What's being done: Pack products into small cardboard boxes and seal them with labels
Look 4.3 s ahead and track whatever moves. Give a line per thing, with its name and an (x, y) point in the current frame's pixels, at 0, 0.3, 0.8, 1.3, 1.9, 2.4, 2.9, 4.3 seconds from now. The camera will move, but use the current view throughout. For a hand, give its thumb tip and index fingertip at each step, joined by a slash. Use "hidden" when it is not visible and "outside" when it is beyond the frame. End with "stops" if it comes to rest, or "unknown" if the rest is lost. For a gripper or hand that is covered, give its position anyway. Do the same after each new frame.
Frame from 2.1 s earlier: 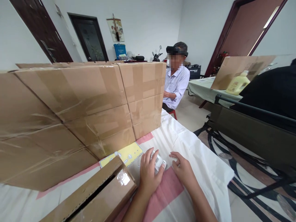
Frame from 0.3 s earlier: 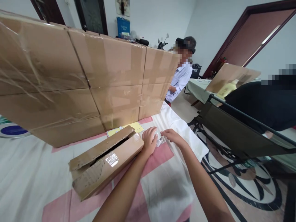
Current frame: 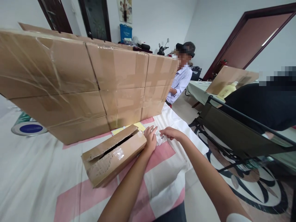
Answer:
left hand: (154, 135)/(158, 128) (155, 135)/(158, 128) (162, 139)/(156, 125) (162, 139)/(156, 125) (163, 139)/(156, 125) (164, 139)/(155, 125) (164, 139)/(156, 126) (161, 135)/(157, 128)
right hand: (159, 131)/(161, 137) (157, 135)/(162, 135) (159, 134)/(164, 136) (164, 134)/(166, 138) (164, 134)/(167, 140) (163, 136)/(169, 143) (164, 138)/(171, 144) (165, 136)/(172, 143)

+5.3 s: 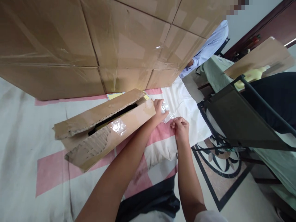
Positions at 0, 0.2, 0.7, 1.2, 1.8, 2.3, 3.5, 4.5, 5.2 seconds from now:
left hand: (167, 111)/(165, 101) (167, 111)/(165, 101) (167, 110)/(162, 102) (166, 110)/(163, 105) (166, 111)/(162, 103) (172, 123)/(164, 103) (167, 121)/(166, 105) (169, 119)/(165, 103) (169, 120)/(165, 103)

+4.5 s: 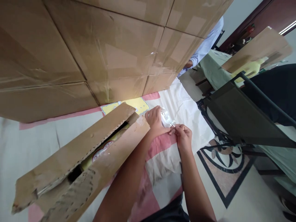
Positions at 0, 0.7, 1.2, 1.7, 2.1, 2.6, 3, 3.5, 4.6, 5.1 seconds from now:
strip of clear tape: hidden hidden hidden hidden hidden hidden (174, 126) (176, 129) (192, 138) (194, 164)
left hand: (169, 126)/(164, 109) (170, 127)/(164, 110) (168, 127)/(164, 109) (170, 128)/(165, 109) (170, 127)/(164, 109) (171, 126)/(165, 109) (169, 125)/(164, 110) (169, 124)/(165, 110) (193, 143)/(195, 137) (198, 173)/(197, 174)
right hand: (175, 127)/(180, 135) (176, 129)/(181, 137) (176, 128)/(185, 129) (176, 126)/(181, 124) (176, 124)/(179, 124) (175, 125)/(177, 126) (175, 126)/(176, 125) (178, 129)/(177, 127) (197, 140)/(198, 132) (195, 159)/(197, 158)

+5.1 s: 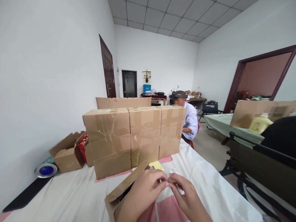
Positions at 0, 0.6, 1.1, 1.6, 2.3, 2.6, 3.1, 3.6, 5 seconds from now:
small cardboard box: (123, 194) (123, 194) (123, 194) (123, 194) (139, 197) (138, 197) (137, 197) (139, 194) (111, 202)
strip of clear tape: (168, 181) (148, 168) (132, 163) (140, 170) (140, 173) (137, 178) (139, 181) (143, 182) hidden
left hand: (168, 183)/(170, 186) (141, 168)/(141, 175) (126, 158)/(124, 156) (136, 170)/(140, 165) (139, 195)/(133, 185) (138, 199)/(132, 192) (136, 200)/(132, 195) (139, 198)/(135, 189) (98, 221)/(117, 190)
right hand: (171, 183)/(169, 178) (155, 168)/(150, 164) (143, 163)/(139, 159) (143, 167)/(140, 162) (141, 169)/(142, 166) (138, 180)/(140, 176) (142, 181)/(142, 177) (147, 180)/(155, 177) (154, 173)/(150, 169)

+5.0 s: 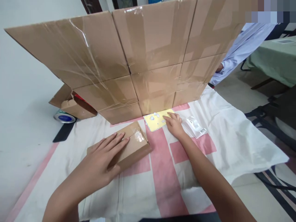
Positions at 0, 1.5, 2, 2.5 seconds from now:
small cardboard box: (124, 148) (127, 146) (129, 146) (129, 145)
left hand: (115, 160)/(128, 138) (120, 165)/(130, 143) (121, 164)/(131, 143) (122, 163)/(134, 143)
right hand: (168, 120)/(163, 117) (148, 138)/(148, 137) (150, 136)/(149, 137) (149, 137)/(148, 140)

